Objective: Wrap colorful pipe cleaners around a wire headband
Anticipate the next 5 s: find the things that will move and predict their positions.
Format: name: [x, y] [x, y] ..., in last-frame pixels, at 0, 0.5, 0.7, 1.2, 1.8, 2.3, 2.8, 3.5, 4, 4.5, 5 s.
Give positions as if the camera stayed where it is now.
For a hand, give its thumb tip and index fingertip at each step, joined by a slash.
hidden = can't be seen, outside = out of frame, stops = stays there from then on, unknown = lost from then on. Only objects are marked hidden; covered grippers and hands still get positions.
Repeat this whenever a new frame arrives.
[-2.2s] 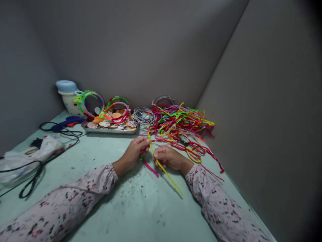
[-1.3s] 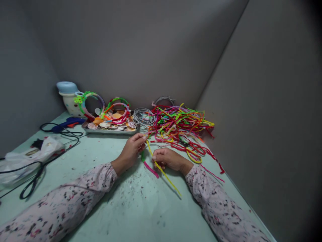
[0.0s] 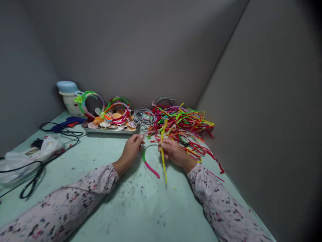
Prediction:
yellow pipe cleaner: [162, 149] [175, 133] [173, 133] [172, 133] [189, 135] [195, 137] [197, 141] [184, 131] [170, 126] [168, 128] [170, 130]
wire headband partly wrapped in pink and green: [152, 145] [152, 145] [152, 145] [152, 145] [154, 145] [164, 150] [170, 159] [170, 162] [170, 165] stops
left hand: [144, 137]/[144, 139] [158, 153]/[157, 158] [157, 152]/[155, 157] [157, 150]/[156, 156] [151, 152]/[144, 150] [150, 150]/[150, 152] [160, 158]/[160, 155] [158, 160]/[160, 158] [158, 161]/[161, 161] [159, 160]/[161, 163] [158, 161]/[162, 164]
right hand: [161, 145]/[160, 147] [173, 133]/[173, 134] [169, 135]/[167, 136] [158, 146]/[158, 150] [168, 139]/[167, 139] [169, 139]/[169, 139] [168, 149]/[168, 149] [163, 153]/[162, 151] [162, 154]/[162, 158] stops

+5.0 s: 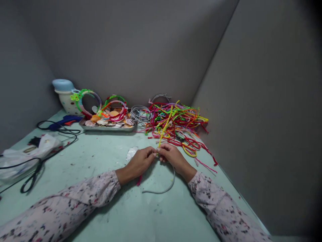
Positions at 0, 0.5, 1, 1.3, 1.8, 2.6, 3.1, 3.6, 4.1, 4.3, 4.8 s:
yellow pipe cleaner: [166, 126] [163, 125] [164, 124] [161, 125] [160, 125] [165, 125] [172, 129] [168, 127] [165, 123] [165, 124] [164, 126]

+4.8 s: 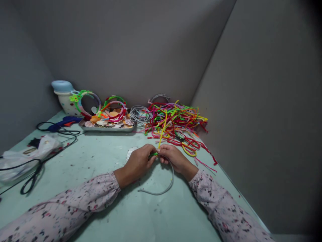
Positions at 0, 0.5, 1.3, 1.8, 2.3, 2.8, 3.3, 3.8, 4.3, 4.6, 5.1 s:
yellow pipe cleaner: [164, 126] [162, 127] [164, 123] [169, 129] [168, 125] [170, 123] [173, 127] [175, 125] [177, 125] [176, 123] [185, 141]
left hand: [155, 157]/[156, 154] [156, 157]/[157, 155] [156, 157]/[155, 158] [157, 154]/[153, 155] [155, 154]/[155, 154] [155, 153]/[155, 157] stops

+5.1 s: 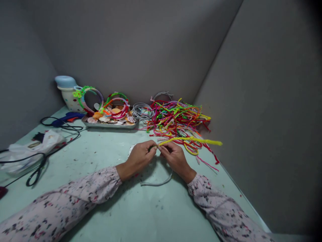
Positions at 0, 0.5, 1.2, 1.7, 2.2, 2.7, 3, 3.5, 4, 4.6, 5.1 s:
yellow pipe cleaner: [187, 139] [184, 154] [185, 185] [169, 190] [171, 190] [168, 191] [167, 191] [164, 190] [168, 188] [160, 188] [164, 185]
left hand: [155, 148]/[158, 151] [155, 150]/[159, 153] [157, 153]/[159, 157] [158, 152]/[159, 158] [158, 152]/[160, 156] [157, 152]/[160, 156] [157, 152]/[158, 157] [157, 152]/[158, 156] [156, 151]/[157, 153] [157, 151]/[158, 153] [154, 146]/[155, 150]

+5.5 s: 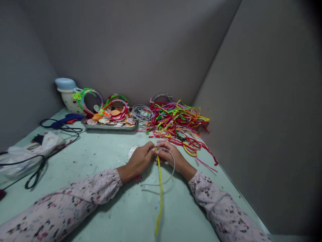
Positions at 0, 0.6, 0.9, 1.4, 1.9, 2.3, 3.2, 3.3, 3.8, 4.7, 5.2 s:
yellow pipe cleaner: [162, 188] [155, 174] [153, 171] [135, 168] [173, 141] [184, 155] [187, 154] [187, 154] [188, 153] [189, 150] [184, 150]
wire headband partly wrapped in pink and green: [166, 149] [165, 145] [164, 144] [159, 139] [157, 138] [165, 141] [160, 140] [160, 140] [159, 140] [160, 140] [161, 142]
left hand: [155, 149]/[156, 154] [155, 149]/[155, 152] [155, 147]/[154, 151] [152, 147]/[151, 148] [154, 146]/[153, 149] [155, 147]/[155, 152] [158, 148]/[157, 152] [158, 148]/[157, 153] [157, 149]/[156, 153] [157, 151]/[158, 153] [159, 153]/[161, 156]
right hand: [156, 151]/[157, 148] [157, 152]/[157, 147] [156, 152]/[158, 147] [154, 160]/[150, 155] [164, 141]/[161, 144] [156, 148]/[156, 147] [159, 148]/[156, 149] [159, 148]/[156, 149] [159, 148]/[157, 148] [159, 150]/[158, 150] [160, 152]/[159, 150]

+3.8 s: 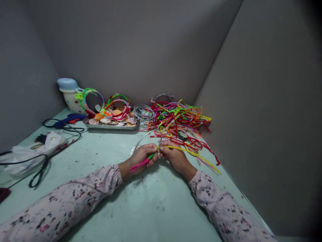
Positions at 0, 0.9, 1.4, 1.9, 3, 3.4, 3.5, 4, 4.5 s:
yellow pipe cleaner: [190, 153] [191, 150] [186, 150] [177, 138] [171, 137] [169, 137] [169, 137] [171, 130] [176, 132]
wire headband partly wrapped in pink and green: [160, 140] [161, 140] [163, 141] [169, 144] [168, 150] stops
right hand: [161, 148]/[159, 148] [161, 149]/[160, 149] [162, 152]/[160, 150] [170, 140]/[163, 143] [163, 147]/[160, 146] stops

